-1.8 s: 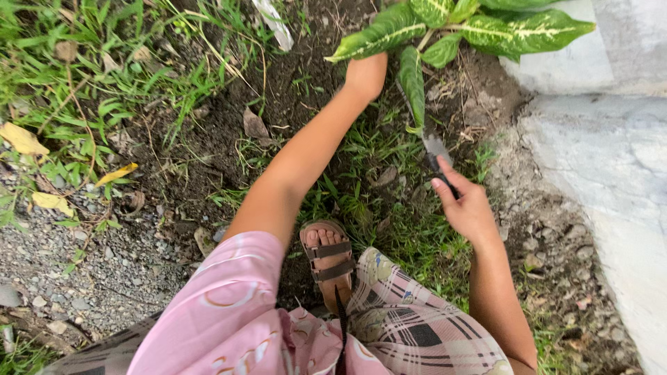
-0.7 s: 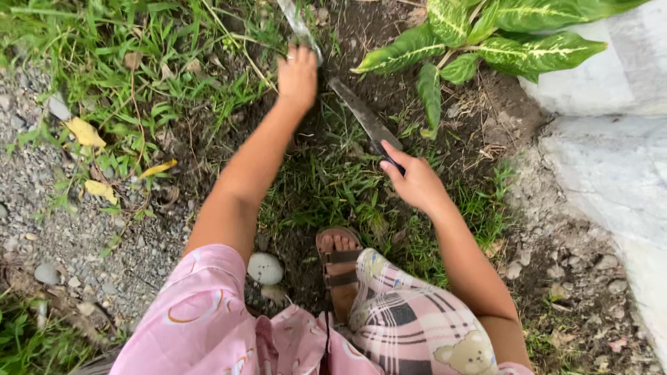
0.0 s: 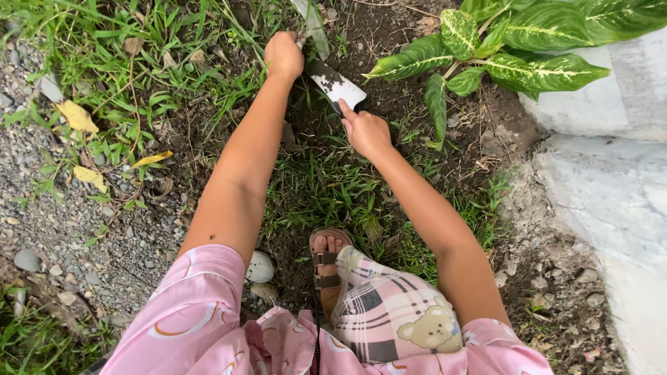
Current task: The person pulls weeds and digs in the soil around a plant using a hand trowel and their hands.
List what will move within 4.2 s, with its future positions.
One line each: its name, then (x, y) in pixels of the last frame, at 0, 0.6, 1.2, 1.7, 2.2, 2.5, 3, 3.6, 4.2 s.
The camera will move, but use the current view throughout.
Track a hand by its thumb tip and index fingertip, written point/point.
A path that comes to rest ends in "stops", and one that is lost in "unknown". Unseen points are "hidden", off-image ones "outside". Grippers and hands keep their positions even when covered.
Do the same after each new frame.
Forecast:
black-handled knife: (338, 92) (354, 117) (353, 121) (298, 150) (305, 138) (301, 149) (344, 148) (380, 146) (335, 142)
long-stemmed grass weed: (250, 40) (264, 37) (202, 101) (163, 135) (211, 144) (211, 194) (173, 167) (309, 131) (309, 131)
left hand: (293, 47)/(296, 43) (301, 41)/(295, 53) (168, 99)/(170, 123) (248, 122)/(248, 105) (267, 111)/(261, 110) (274, 131)/(270, 143) (179, 134)/(176, 145) (354, 210)/(376, 202) (263, 94)/(260, 96)
right hand: (344, 121)/(340, 102) (362, 153)/(360, 132) (355, 152)/(355, 128) (314, 173)/(308, 151) (329, 172)/(328, 164) (328, 179)/(327, 167) (363, 174)/(359, 160) (395, 195)/(395, 168) (350, 178)/(349, 169)

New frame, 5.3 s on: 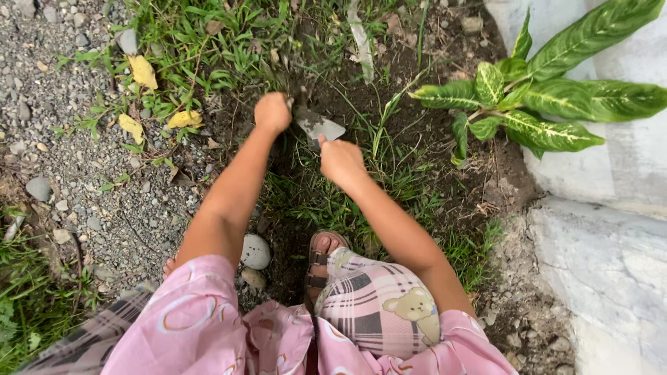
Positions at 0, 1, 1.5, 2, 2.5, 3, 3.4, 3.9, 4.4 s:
black-handled knife: (321, 128) (379, 114) (412, 142) (359, 125) (288, 179) (294, 137) (317, 111) (316, 119) (293, 137)
left hand: (291, 102)/(285, 106) (305, 128)/(310, 115) (309, 109)/(317, 106) (330, 158)/(336, 158) (242, 183)/(244, 174) (234, 109)/(233, 103) (275, 87)/(275, 90) (306, 174)/(309, 171) (203, 124)/(200, 116)
right hand: (329, 155)/(322, 134) (389, 158)/(385, 140) (415, 146)/(404, 149) (359, 151)/(355, 134) (308, 183)/(303, 169) (318, 155)/(319, 144) (321, 145)/(323, 142) (324, 148)/(325, 144) (334, 128)/(338, 127)

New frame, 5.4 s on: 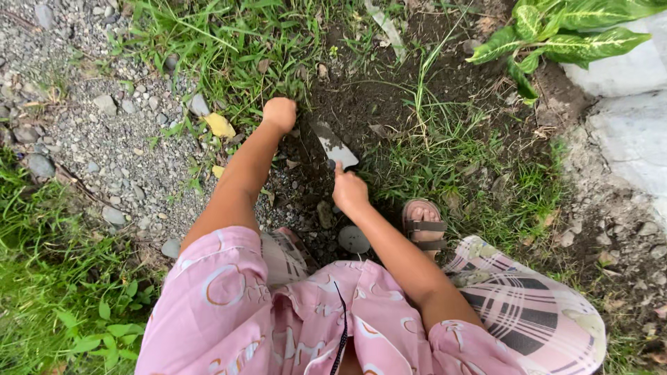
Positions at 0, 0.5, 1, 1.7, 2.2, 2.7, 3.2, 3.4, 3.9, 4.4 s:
black-handled knife: (336, 149) (318, 141) (335, 150) (321, 140) (322, 144) (336, 155) (335, 162) (316, 163) (305, 157) (293, 145)
small grass tuft: (292, 102) (295, 110) (392, 116) hidden hidden hidden hidden hidden hidden hidden
weed clump with muddy roots: hidden hidden hidden (266, 92) (291, 103) hidden hidden hidden hidden hidden
left hand: (290, 109)/(288, 112) (295, 113)/(294, 112) (336, 106)/(355, 88) (244, 80)/(244, 81) (263, 96)/(268, 83) (294, 112)/(296, 108) (268, 82)/(271, 77) (292, 53)/(299, 47) (272, 114)/(260, 105) (251, 132)/(251, 131)
right hand: (345, 187)/(341, 160) (322, 163)/(324, 144) (326, 183)/(334, 167) (321, 171)/(329, 152) (330, 174)/(331, 159) (345, 181)/(346, 167) (345, 183)/(344, 169) (327, 187)/(324, 171) (315, 185)/(311, 168) (297, 173)/(301, 168)

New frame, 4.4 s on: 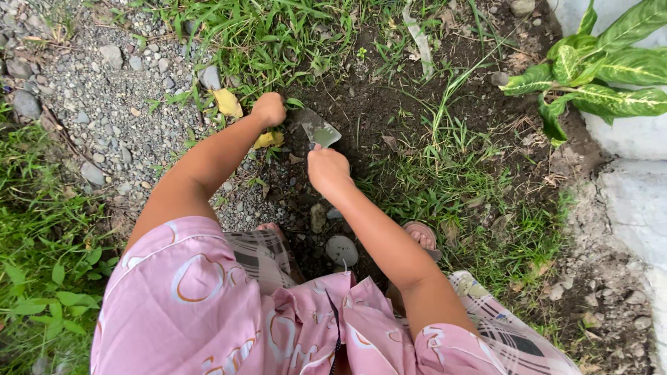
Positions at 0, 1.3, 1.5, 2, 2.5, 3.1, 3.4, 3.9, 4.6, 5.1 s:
black-handled knife: (319, 130) (313, 165) (307, 162) (320, 162) (312, 142) (305, 151) (288, 154) (358, 88) (335, 113) (310, 136)
leafy weed tuft: (286, 103) (426, 102) hidden hidden hidden hidden hidden hidden hidden hidden
bunch of weeds with soil: hidden hidden hidden (259, 135) (260, 135) (257, 128) (254, 103) (240, 77) (231, 71) (218, 84)
left hand: (278, 112)/(277, 111) (395, 101)/(402, 80) (299, 108)/(299, 101) (252, 156)/(250, 154) (261, 155)/(256, 152) (269, 143)/(262, 148) (252, 109)/(247, 109) (234, 69)/(227, 74) (256, 97)/(254, 83) (216, 74)/(217, 78)
right hand: (318, 158)/(321, 155) (313, 177)/(310, 164) (312, 184)/(313, 165) (343, 170)/(341, 158) (332, 167)/(334, 159) (314, 177)/(309, 159) (301, 171)/(296, 159) (365, 121)/(363, 103) (360, 146)/(348, 129) (328, 164)/(319, 140)

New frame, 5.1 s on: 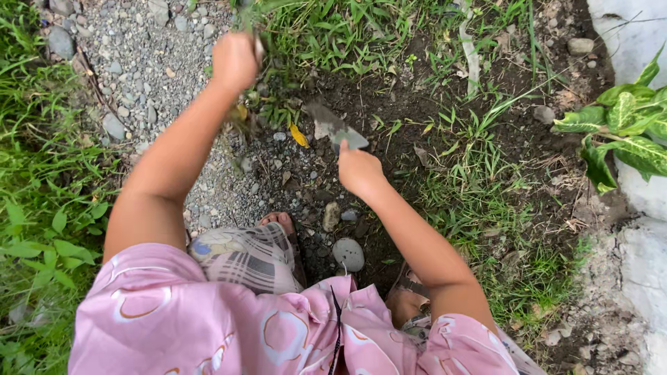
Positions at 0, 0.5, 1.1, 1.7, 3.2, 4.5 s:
black-handled knife: (342, 132) (317, 156) (354, 132) (354, 132) (340, 138) (295, 155)
bunch of weeds with soil: (258, 57) (442, 114) hidden hidden hidden hidden
grass clump with dark roots: hidden hidden hidden hidden (254, 18) (261, 96)
left hand: (260, 47)/(260, 51) (396, 117)/(419, 112) (275, 109)/(274, 106) (269, 118)/(269, 112) (255, 21)/(249, 26) (235, 69)/(237, 70)
right hand: (352, 163)/(347, 138) (327, 185)/(326, 165) (356, 185)/(343, 192) (350, 192)/(341, 193) (358, 173)/(367, 170) (310, 181)/(308, 166)

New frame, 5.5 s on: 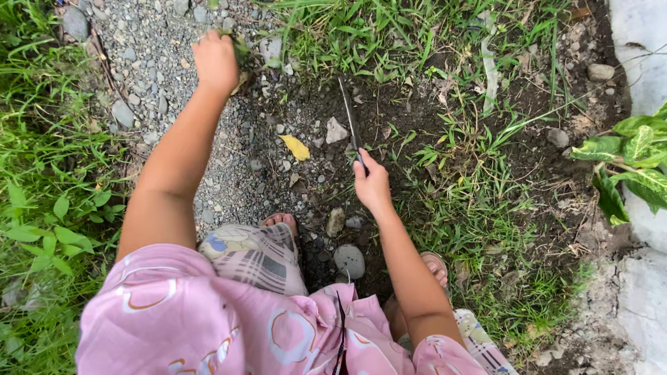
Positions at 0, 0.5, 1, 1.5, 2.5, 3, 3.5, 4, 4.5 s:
black-handled knife: (353, 130) (344, 136) (401, 125) (472, 112) (430, 112) (432, 110) (426, 93) (388, 101) (431, 46)
green grass clump: hidden hidden hidden hidden hidden hidden (326, 43) (323, 69) (331, 110)
left hand: (243, 71)/(235, 61) (278, 92)/(277, 93) (349, 91)/(351, 83) (326, 120)/(327, 116) (342, 94)/(335, 95) (321, 141)/(313, 135) (348, 70)/(345, 57) (340, 104)/(337, 106) (342, 127)/(346, 116)
right hand: (355, 165)/(358, 151) (348, 169)/(349, 155) (485, 159)/(484, 156) (501, 147)/(494, 136) (451, 131)/(447, 122) (459, 133)/(453, 118) (452, 128)/(445, 107) (407, 140)/(396, 115) (437, 93)/(435, 72)

